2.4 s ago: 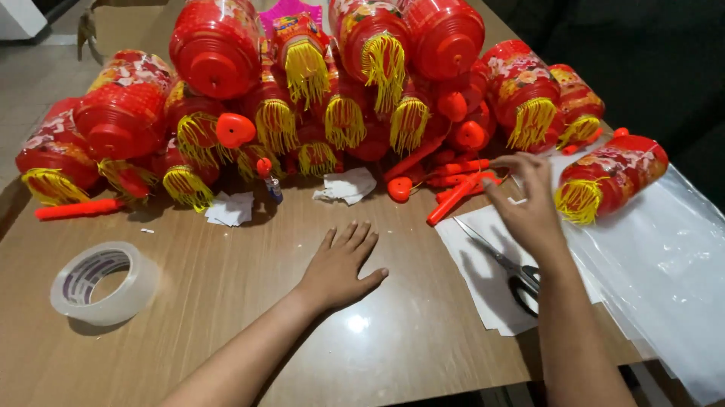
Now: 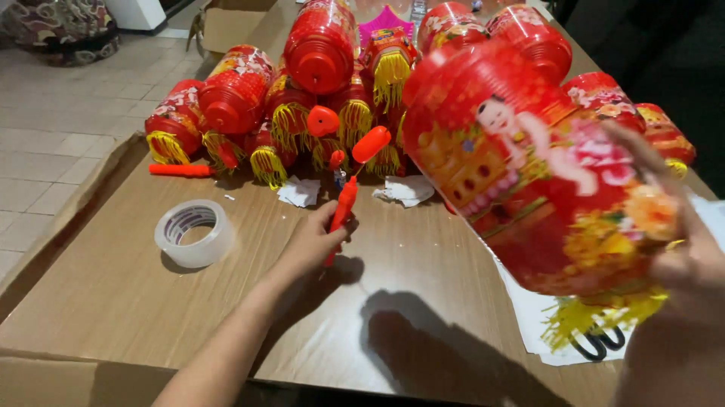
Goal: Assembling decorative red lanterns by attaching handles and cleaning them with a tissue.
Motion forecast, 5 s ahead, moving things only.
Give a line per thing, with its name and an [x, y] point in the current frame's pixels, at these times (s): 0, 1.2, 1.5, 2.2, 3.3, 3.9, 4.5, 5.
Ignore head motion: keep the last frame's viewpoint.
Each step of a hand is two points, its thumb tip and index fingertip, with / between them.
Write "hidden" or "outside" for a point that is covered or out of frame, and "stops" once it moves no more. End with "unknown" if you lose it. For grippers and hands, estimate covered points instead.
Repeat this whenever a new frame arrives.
red floral lantern with yellow tassel: [538, 175] [386, 281] [373, 271] [468, 265] [511, 252] stops
red plastic handle tube: [341, 215] [303, 246] [303, 246] [320, 245] [393, 248] [393, 261] [389, 264] [393, 253]
small red handle cap: [351, 187] [307, 226] [307, 226] [338, 233] [416, 238] [411, 252] [411, 250] [415, 246]
left hand: [354, 228]/[354, 222] [389, 251]/[353, 218] [379, 234]/[360, 215] [334, 249]/[310, 236] [393, 264]/[393, 245] [410, 254]/[410, 270] [401, 254]/[409, 264] [404, 258]/[404, 259]
right hand: [695, 242]/[682, 142] [393, 341]/[412, 276] [383, 339]/[386, 279] [510, 245]/[523, 213] [417, 219]/[412, 252] [407, 234]/[413, 259] [407, 225]/[412, 260] [415, 231]/[416, 257]

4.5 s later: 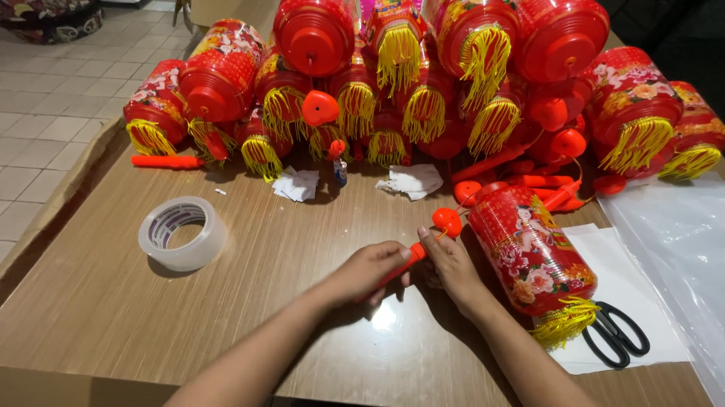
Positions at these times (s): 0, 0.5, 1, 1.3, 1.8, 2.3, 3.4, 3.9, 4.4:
red plastic handle tube: [397, 268] [400, 256] [377, 261] [374, 259] [374, 266] [374, 250] [424, 245] [425, 246] [417, 250]
small red handle cap: [419, 250] [424, 244] [413, 237] [418, 232] [417, 240] [415, 253] [387, 251] stops
blue and white battery: [340, 173] [340, 173] [340, 173] [340, 173] [340, 173] [340, 173] [341, 171] [357, 192] [378, 223]
left hand: [408, 254]/[417, 264] [411, 258]/[411, 258] [392, 235]/[401, 259] [392, 214]/[382, 268] [396, 252]/[402, 260] [387, 223]/[396, 230] [366, 177]/[339, 189] [343, 168]/[332, 189] [396, 216]/[384, 232]
right hand: [416, 222]/[421, 259] [424, 227]/[424, 255] [422, 229]/[410, 233] [424, 232]/[413, 216] [422, 235]/[419, 224] [416, 247]/[419, 232] [408, 255]/[411, 247] [410, 257]/[409, 249] [411, 260]/[406, 240]

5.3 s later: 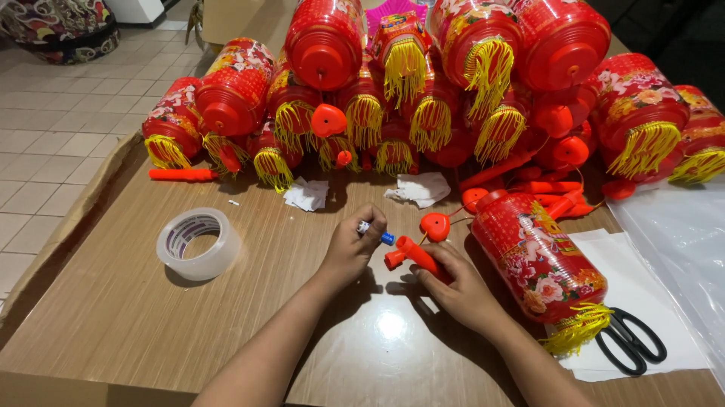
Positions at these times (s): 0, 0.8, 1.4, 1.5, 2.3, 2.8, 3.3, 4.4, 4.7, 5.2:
red plastic handle tube: [421, 258] [435, 242] [423, 256] [421, 256] [421, 259] [424, 251] [421, 248] [430, 257] [418, 246] [417, 245]
small red handle cap: [394, 259] [395, 256] [391, 227] [387, 222] [386, 224] [391, 223] [386, 223] [392, 226] [388, 223] [385, 219]
blue and white battery: [377, 233] [428, 216] [409, 232] [406, 233] [400, 235] hidden hidden hidden hidden hidden
left hand: [386, 214]/[385, 232] [408, 252]/[403, 234] [389, 217]/[393, 227] [388, 215]/[385, 223] [396, 225]/[392, 217] [403, 219]/[406, 218] [399, 221]/[398, 219] [401, 230]/[405, 223] [403, 226]/[405, 219] [398, 222]/[401, 214]
right hand: [418, 271]/[411, 250] [425, 253]/[416, 244] [413, 266]/[410, 259] [412, 268]/[414, 268] [411, 268]/[417, 266] [417, 263]/[421, 248] [418, 258]/[423, 239] [420, 270]/[435, 254] [434, 250]/[422, 260] [429, 253]/[422, 254]

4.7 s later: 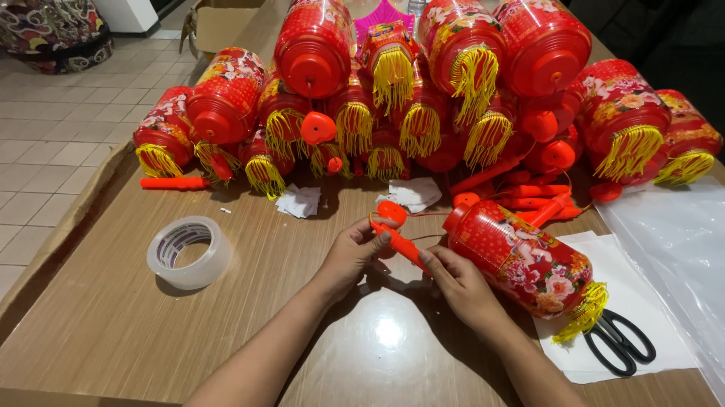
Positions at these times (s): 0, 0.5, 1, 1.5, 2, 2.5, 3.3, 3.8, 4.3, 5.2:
red plastic handle tube: [409, 251] [408, 250] [406, 250] [407, 251] [405, 253] [414, 264] [413, 273] [415, 271] [415, 266] [415, 263]
small red handle cap: [379, 228] [376, 225] [374, 223] [374, 223] [375, 224] [383, 231] [392, 230] stops
left hand: [393, 231]/[396, 224] [389, 227]/[392, 219] [389, 224]/[393, 216] [393, 224]/[397, 214] [388, 224]/[391, 216] [392, 233]/[398, 228] [393, 238]/[398, 221] [394, 238]/[398, 243] [398, 241]/[398, 242] [396, 240]/[401, 238]
right hand: [425, 255]/[413, 264] [420, 258]/[413, 259] [424, 259]/[414, 261] [423, 256]/[409, 259] [415, 265]/[409, 256] [423, 255]/[409, 254] [407, 274]/[402, 270] [411, 270]/[402, 272] stops

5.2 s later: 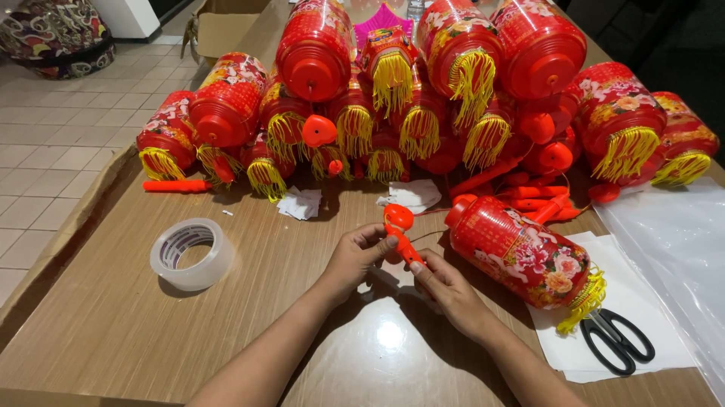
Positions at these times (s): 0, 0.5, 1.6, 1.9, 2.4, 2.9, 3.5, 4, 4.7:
red plastic handle tube: [415, 261] [415, 269] [412, 261] [414, 260] [418, 265] [421, 266] [416, 256] [421, 276] [414, 262]
left hand: [396, 239]/[401, 237] [394, 240]/[408, 236] [397, 236]/[409, 237] [408, 238]/[413, 235] [401, 231]/[415, 220] [397, 235]/[410, 219] [404, 232]/[411, 225] [403, 229]/[406, 226] [397, 224]/[405, 223]

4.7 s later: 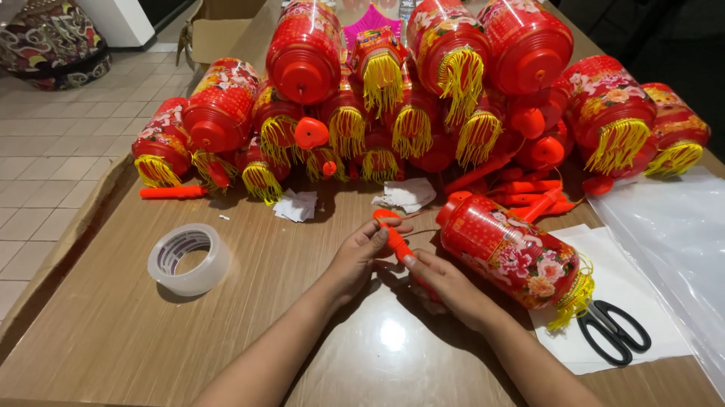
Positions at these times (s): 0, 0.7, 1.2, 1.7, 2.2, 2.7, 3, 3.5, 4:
red plastic handle tube: [408, 260] [407, 263] [406, 262] [401, 264] [395, 262] [391, 257] stops
small red handle cap: [387, 232] [384, 239] [379, 239] [372, 243] [366, 240] [363, 240] stops
left hand: [390, 223]/[399, 222] [392, 234]/[392, 238] [396, 234]/[383, 244] [392, 231]/[368, 249] [382, 226]/[364, 246] [376, 228]/[354, 248] [376, 234]/[353, 249] stops
right hand: [406, 259]/[397, 270] [395, 271]/[403, 275] [393, 267]/[405, 273] [392, 278]/[408, 270] [391, 276]/[401, 266] [394, 270]/[397, 259] [401, 273]/[411, 270] [396, 273]/[405, 268] [393, 269]/[397, 258]

